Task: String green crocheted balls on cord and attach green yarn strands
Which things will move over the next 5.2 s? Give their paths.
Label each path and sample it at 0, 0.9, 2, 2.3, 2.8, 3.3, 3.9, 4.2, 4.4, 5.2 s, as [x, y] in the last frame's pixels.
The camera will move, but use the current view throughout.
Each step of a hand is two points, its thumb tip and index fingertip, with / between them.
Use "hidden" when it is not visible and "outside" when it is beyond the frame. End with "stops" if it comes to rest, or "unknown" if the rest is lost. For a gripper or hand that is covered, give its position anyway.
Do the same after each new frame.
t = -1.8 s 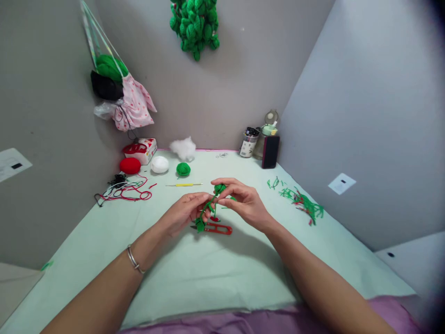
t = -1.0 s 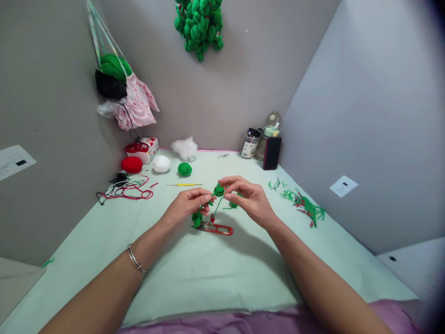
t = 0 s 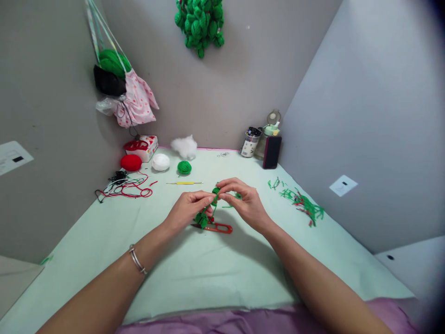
string of green crocheted balls: [207, 210] [207, 214] [207, 207] [208, 208] [207, 206] [209, 215] [209, 218] [206, 218] [209, 220] [207, 214]
sewing needle: hidden hidden hidden hidden hidden [213, 194] [217, 196] [220, 197] [220, 193] [225, 175]
left hand: [217, 198]/[218, 201] [217, 198]/[215, 202] [217, 197]/[210, 194] [217, 198]/[212, 195] [216, 196]/[212, 195] [219, 203]/[216, 208] [219, 206]/[215, 212] [218, 206]/[211, 211] [218, 208]/[212, 212] [217, 200]/[214, 201]
right hand: [221, 194]/[219, 198] [217, 196]/[217, 199] [224, 191]/[219, 201] [221, 192]/[215, 201] [220, 193]/[222, 198] [220, 192]/[211, 193] [218, 202]/[217, 207] [222, 191]/[222, 194] [229, 185]/[228, 188] [235, 180]/[233, 178]

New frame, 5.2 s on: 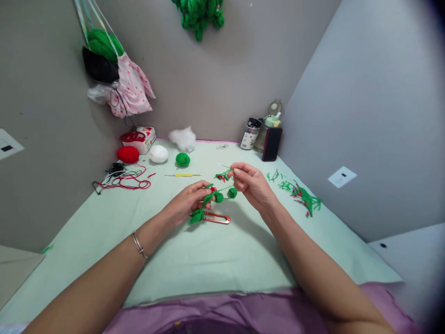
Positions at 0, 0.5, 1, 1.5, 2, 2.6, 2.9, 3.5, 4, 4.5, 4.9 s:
string of green crocheted balls: [206, 204] [203, 195] [199, 194] [201, 197] [203, 201] [205, 201] [205, 201] [207, 202] stops
sewing needle: [224, 166] [217, 180] [217, 179] [212, 185] hidden hidden hidden hidden hidden hidden hidden
left hand: [216, 191]/[212, 192] [211, 186]/[211, 183] [208, 179]/[203, 180] [209, 181]/[205, 181] [211, 184]/[208, 188] [212, 184]/[209, 187] [213, 185]/[209, 189] [215, 187]/[212, 190] [215, 190]/[209, 194] stops
right hand: [234, 170]/[232, 169] [223, 179]/[219, 179] [221, 181]/[223, 185] [219, 187]/[215, 188] [218, 188]/[214, 191] [221, 188]/[212, 188] [220, 188]/[213, 190] [217, 186]/[218, 186] [215, 191]/[212, 196] stops

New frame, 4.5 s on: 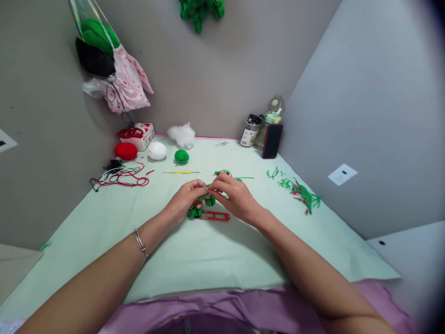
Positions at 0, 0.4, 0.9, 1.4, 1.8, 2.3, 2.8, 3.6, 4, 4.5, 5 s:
string of green crocheted balls: [203, 202] [205, 202] [205, 205] [203, 204] [204, 195] [204, 191] [206, 194] [205, 188] [204, 191] stops
left hand: [213, 189]/[207, 192] [215, 190]/[208, 193] [216, 191]/[210, 194] [215, 191]/[209, 193] [209, 183]/[206, 183] [207, 179]/[203, 178] [211, 183]/[206, 180] [205, 176]/[200, 176] [206, 177]/[201, 177] [209, 181]/[203, 179] [209, 181]/[206, 180]
right hand: [212, 190]/[210, 195] [213, 189]/[210, 193] [216, 177]/[218, 184] [217, 180]/[217, 182] [222, 177]/[221, 181] [215, 186]/[215, 191] [210, 186]/[211, 186] [215, 182]/[210, 184] [213, 186]/[208, 190] [212, 185]/[211, 189] [212, 186]/[212, 186]

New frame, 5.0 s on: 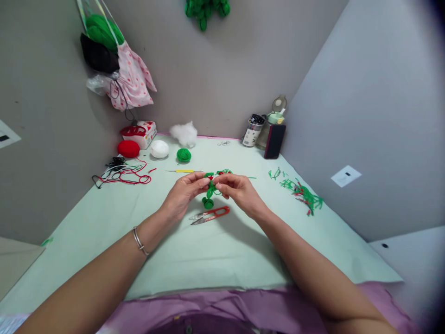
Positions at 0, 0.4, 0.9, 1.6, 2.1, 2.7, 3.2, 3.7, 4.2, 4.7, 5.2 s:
string of green crocheted balls: [209, 191] [209, 191] [210, 199] [209, 200] [211, 205] [206, 205] [204, 202] [199, 205] [190, 198] [187, 191] [189, 189]
red thread snips: [211, 214] [211, 214] [211, 214] [211, 214] [211, 214] [211, 214] [211, 214] [211, 214] [211, 214] [206, 216] [219, 180]
left hand: [212, 180]/[209, 179] [214, 183]/[212, 183] [219, 190]/[219, 193] [219, 187]/[215, 191] [222, 193]/[215, 197] [218, 187]/[212, 193] [216, 186]/[214, 190] [216, 196]/[210, 200] [203, 183]/[199, 186] [199, 178]/[201, 178] [200, 179]/[205, 169]
right hand: [215, 185]/[214, 185] [217, 180]/[218, 183] [217, 186]/[217, 188] [218, 180]/[221, 184] [228, 171]/[231, 174] [224, 174]/[227, 180] [240, 164]/[240, 168] [224, 172]/[227, 176] [227, 174]/[226, 176] [213, 220]/[210, 218] [221, 179]/[215, 190]

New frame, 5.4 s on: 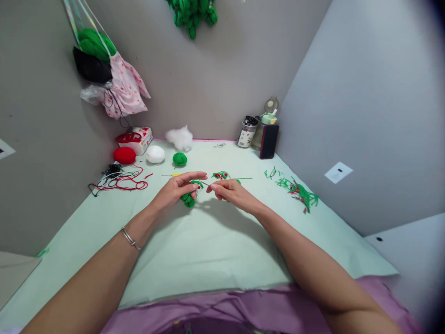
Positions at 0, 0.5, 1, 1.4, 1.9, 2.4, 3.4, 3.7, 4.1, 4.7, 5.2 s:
string of green crocheted balls: [189, 196] [192, 199] [193, 203] [188, 194] [198, 193] [205, 189] [198, 192] [199, 194] [206, 201] [205, 205] [204, 210]
red thread snips: [211, 186] [211, 189] [214, 214] stops
left hand: [200, 187]/[206, 175] [204, 190]/[209, 176] [205, 194]/[213, 183] [197, 181]/[201, 174] [198, 179]/[192, 176] [202, 180]/[203, 180] [205, 185]/[202, 184] [208, 190]/[206, 185] [211, 189]/[215, 196] [212, 194]/[217, 193] [188, 189]/[185, 191]
right hand: [211, 186]/[208, 196] [210, 186]/[211, 198] [212, 191]/[207, 178] [259, 168]/[260, 167] [203, 197]/[201, 180] [209, 185]/[208, 183] [213, 185]/[211, 174] [214, 183]/[215, 184] [216, 179]/[218, 180] [216, 180]/[218, 182] [219, 182]/[220, 186]

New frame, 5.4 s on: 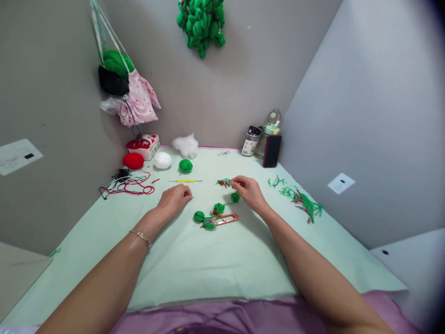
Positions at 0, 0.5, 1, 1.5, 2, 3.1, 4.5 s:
sewing needle: hidden [196, 187] [202, 185] [207, 187] [209, 186] [216, 193] [245, 172]
small red and green crocheted piece with yarn tail: [225, 183] [225, 183] [225, 183] [224, 186] [231, 183] [222, 193] [210, 193]
left hand: [190, 198]/[190, 200] [196, 195]/[196, 196] [205, 188]/[201, 189] [211, 192]/[206, 194] [213, 192]/[208, 194] [218, 197]/[214, 200] [218, 200]/[217, 196]
right hand: [230, 183]/[230, 187] [237, 182]/[235, 185] [234, 190]/[234, 193] [240, 184]/[233, 185] [237, 175]/[235, 179] [221, 191]/[219, 190] [247, 167]/[249, 169]

